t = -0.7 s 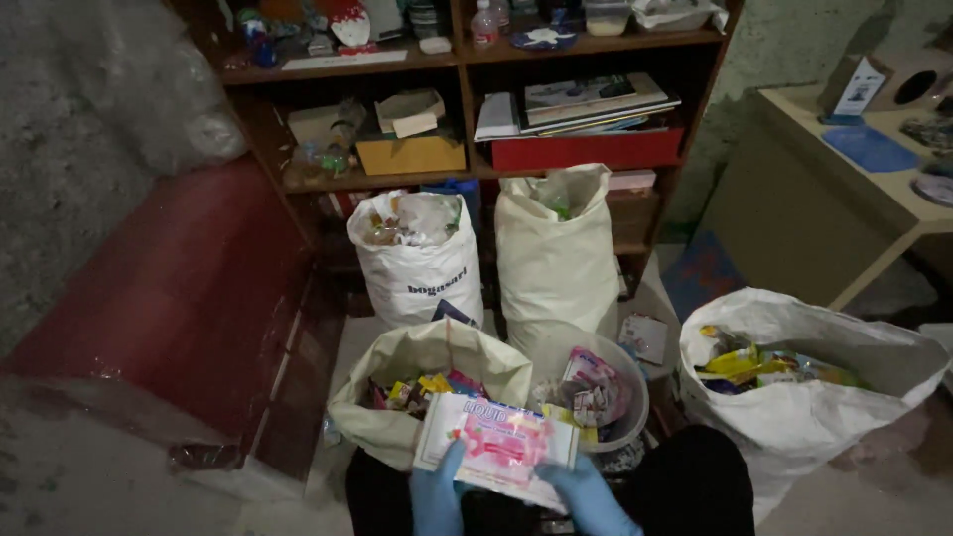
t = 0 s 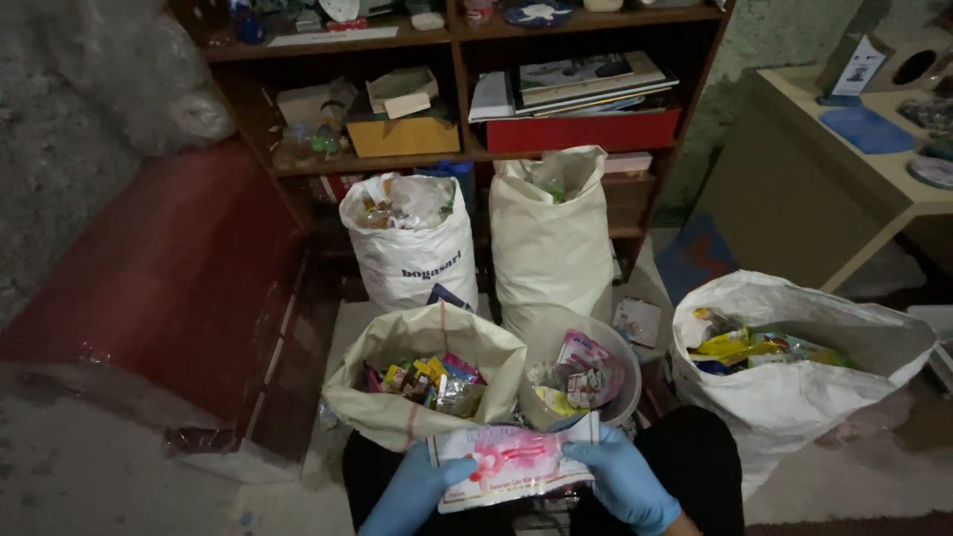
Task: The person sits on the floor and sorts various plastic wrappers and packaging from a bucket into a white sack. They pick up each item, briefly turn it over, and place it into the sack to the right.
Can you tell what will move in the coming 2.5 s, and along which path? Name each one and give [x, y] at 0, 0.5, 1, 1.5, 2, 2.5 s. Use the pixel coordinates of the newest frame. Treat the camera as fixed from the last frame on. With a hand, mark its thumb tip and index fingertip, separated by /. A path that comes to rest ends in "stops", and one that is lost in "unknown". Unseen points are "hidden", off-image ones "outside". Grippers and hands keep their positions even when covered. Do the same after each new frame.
pink and white plastic pouch: [511, 463] [524, 486] [519, 497] [511, 475] [498, 466] [478, 426]
left hand: [479, 465]/[489, 446] [469, 504]/[474, 503] [460, 508]/[457, 507] [463, 502]/[471, 465] [505, 452]/[512, 427] [478, 418]/[465, 393]
right hand: [560, 448]/[550, 431] [580, 469]/[590, 481] [601, 458]/[581, 479] [566, 443]/[554, 426] [522, 430]/[512, 421] [505, 458]/[478, 422]

